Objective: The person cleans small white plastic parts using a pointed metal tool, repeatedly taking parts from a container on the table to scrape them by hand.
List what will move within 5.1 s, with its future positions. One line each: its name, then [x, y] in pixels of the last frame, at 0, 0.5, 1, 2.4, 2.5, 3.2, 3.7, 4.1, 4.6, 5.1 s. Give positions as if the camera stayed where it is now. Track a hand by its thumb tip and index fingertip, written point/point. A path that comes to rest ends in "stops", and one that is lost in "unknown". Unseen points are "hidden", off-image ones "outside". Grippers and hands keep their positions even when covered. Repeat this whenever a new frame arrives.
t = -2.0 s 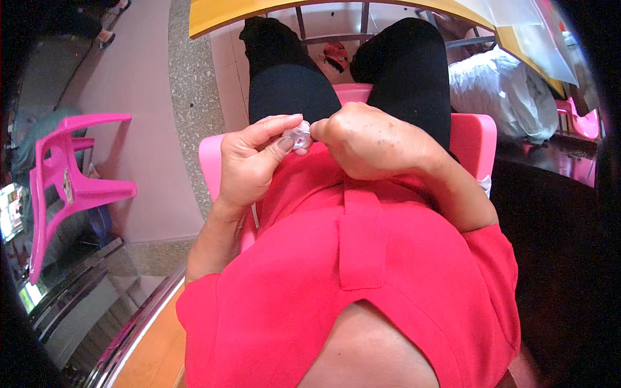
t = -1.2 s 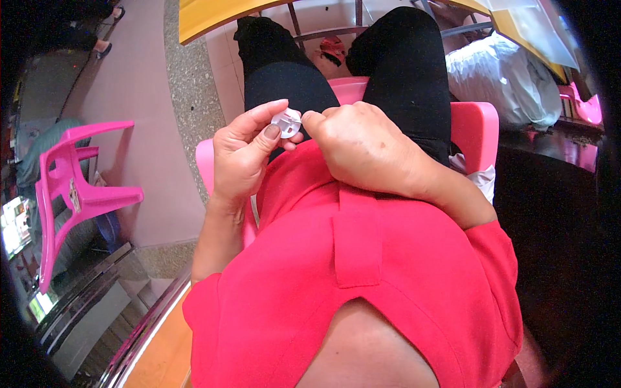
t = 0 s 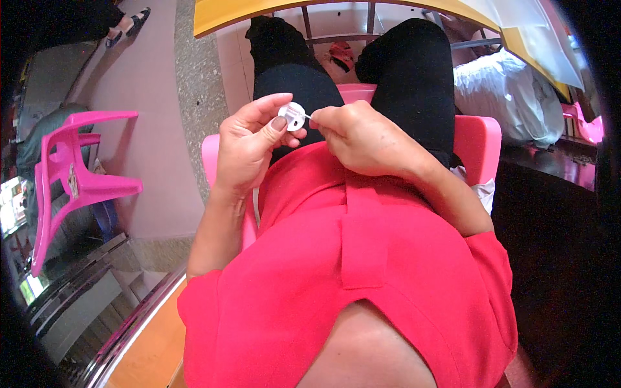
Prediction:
pointed metal tool with clear handle: [309, 116] [304, 116] [300, 119] [305, 111] [303, 115] [294, 119] [291, 121] [291, 124] [315, 106] [339, 90]
small round white plastic part: [292, 116] [287, 112] [287, 112] [282, 109] [281, 110] [282, 116] [281, 118] [284, 121] [291, 120] [276, 90]
left hand: [285, 120]/[291, 99] [284, 119]/[283, 93] [284, 121]/[283, 95] [273, 115]/[277, 95] [272, 116]/[277, 95] [270, 117]/[281, 100] [268, 114]/[281, 102] [277, 118]/[285, 106] [287, 118]/[291, 108] [253, 86]/[276, 74]
right hand: [328, 129]/[318, 126] [314, 127]/[309, 136] [314, 130]/[305, 131] [331, 131]/[334, 120] [332, 133]/[326, 117] [318, 136]/[308, 112] [312, 137]/[319, 126] [309, 138]/[321, 127] [313, 138]/[322, 137] [380, 103]/[363, 90]

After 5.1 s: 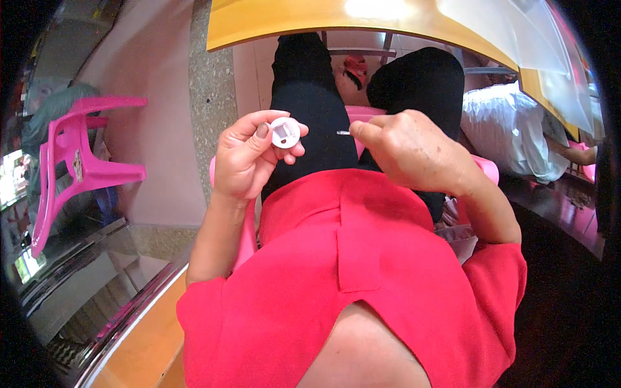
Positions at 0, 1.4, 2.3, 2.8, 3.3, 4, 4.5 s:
pointed metal tool with clear handle: [345, 133] [417, 126] [384, 82] [410, 53] [366, 94] [328, 121] [328, 111]
small round white plastic part: [285, 132] [378, 101] hidden hidden hidden hidden hidden
small round white plastic part: hidden hidden outside [390, 66] [338, 97] [315, 110] [315, 108]
left hand: [264, 126]/[286, 114] [376, 91]/[380, 94] outside [383, 60]/[381, 58] [327, 106]/[330, 79] [304, 120]/[308, 95] [304, 119]/[308, 94]
right hand: [383, 150]/[369, 136] [396, 126]/[400, 122] [401, 104]/[403, 100] [408, 68]/[401, 68] [369, 112]/[354, 108] [349, 141]/[333, 116] [346, 132]/[337, 124]

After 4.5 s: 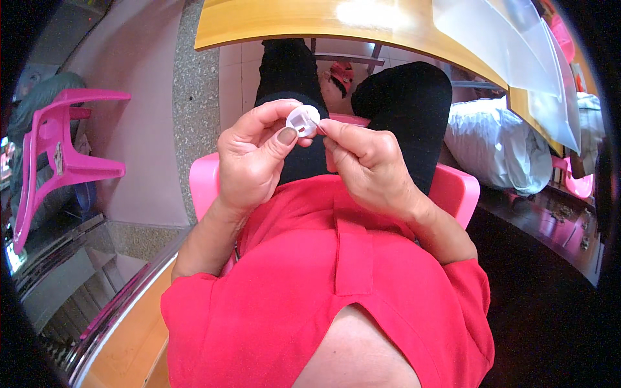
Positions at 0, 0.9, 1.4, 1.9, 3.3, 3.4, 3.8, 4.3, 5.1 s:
pointed metal tool with clear handle: [316, 124] [321, 130] [320, 126] [322, 126] [325, 130] [325, 130] [321, 128] [321, 138] [334, 134]
small round white plastic part: [304, 121] [311, 130] [308, 120] [312, 127] [311, 121] [311, 121] [310, 121] [315, 134] [311, 122]
left hand: [292, 132]/[297, 107] [298, 137]/[305, 118] [294, 123]/[302, 107] [302, 132]/[306, 112] [310, 130]/[310, 105] [311, 132]/[309, 106] [309, 134]/[308, 108] [316, 145]/[318, 121] [300, 127]/[307, 105]
right hand: [334, 147]/[325, 139] [342, 156]/[336, 143] [348, 154]/[341, 139] [346, 153]/[341, 139] [332, 141]/[327, 150] [330, 141]/[324, 148] [327, 143]/[324, 145] [340, 161]/[344, 153] [357, 159]/[351, 143]

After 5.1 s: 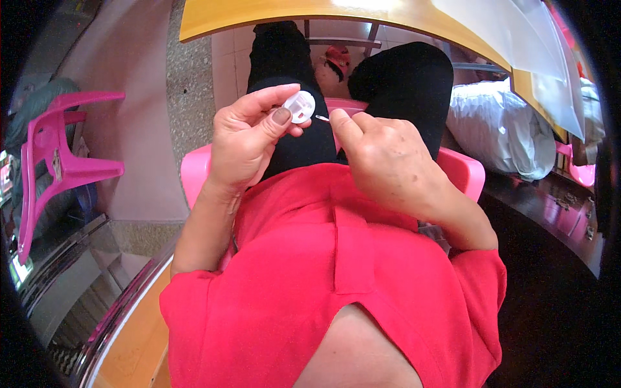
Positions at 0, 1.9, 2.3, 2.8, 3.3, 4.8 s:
pointed metal tool with clear handle: [325, 119] [352, 91] [355, 79] [358, 78] [361, 70] [301, 95]
small round white plastic part: hidden hidden hidden outside outside [293, 128]
right hand: [351, 145]/[344, 128] [372, 114]/[372, 104] [374, 107]/[375, 94] [379, 103]/[376, 90] [372, 93]/[377, 89] [309, 126]/[304, 114]

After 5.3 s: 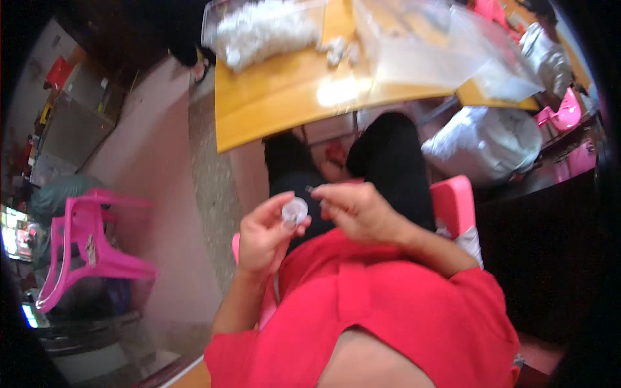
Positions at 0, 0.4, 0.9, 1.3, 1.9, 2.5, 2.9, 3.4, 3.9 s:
pointed metal tool with clear handle: [311, 190] [309, 213] [310, 219] [306, 218] [299, 211] [304, 209] [306, 210] stops
left hand: [294, 223]/[292, 194] [294, 221]/[289, 193] [298, 226]/[290, 199] [292, 223]/[286, 198] [291, 224]/[282, 198] [283, 214]/[287, 199] [284, 214]/[290, 199] [292, 224]/[294, 209] [289, 216]/[295, 204]
right hand: [328, 206]/[316, 195] [327, 220]/[312, 209] [328, 223]/[313, 211] [323, 223]/[307, 211] [318, 218]/[298, 211] [322, 221]/[313, 211] [326, 223]/[316, 212] [330, 224]/[315, 211] [332, 226]/[325, 220]

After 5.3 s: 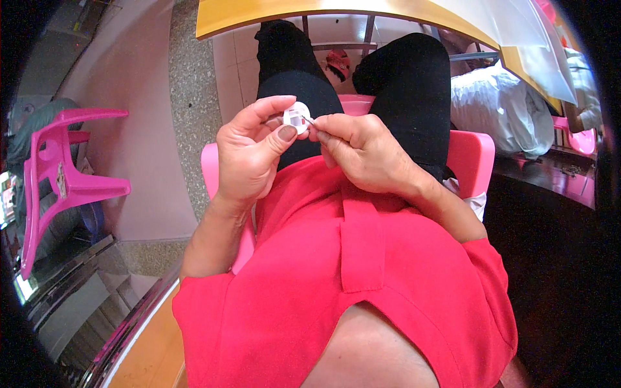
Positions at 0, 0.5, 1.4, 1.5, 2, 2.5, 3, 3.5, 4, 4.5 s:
pointed metal tool with clear handle: [310, 121] [307, 128] [317, 129] [324, 126] [313, 137] [314, 141] [362, 147] [361, 99] [371, 90] [375, 88]
small round white plastic part: [297, 117] [298, 120] [305, 122] [305, 123] [305, 130] [309, 139] [310, 142] [258, 39] hidden hidden
left hand: [294, 131]/[292, 98] [297, 136]/[293, 106] [296, 127]/[299, 101] [291, 125]/[300, 104] [292, 124]/[308, 113] [303, 131]/[316, 127] [304, 133]/[314, 131] [242, 29]/[248, 25] unknown
right hand: [321, 133]/[315, 139] [331, 147]/[320, 136] [351, 147]/[342, 131] [355, 146]/[346, 129] [346, 153]/[335, 138] [349, 151]/[342, 149] [339, 168]/[341, 156] [385, 120]/[386, 119] [389, 105]/[387, 105] [392, 106]/[392, 101]

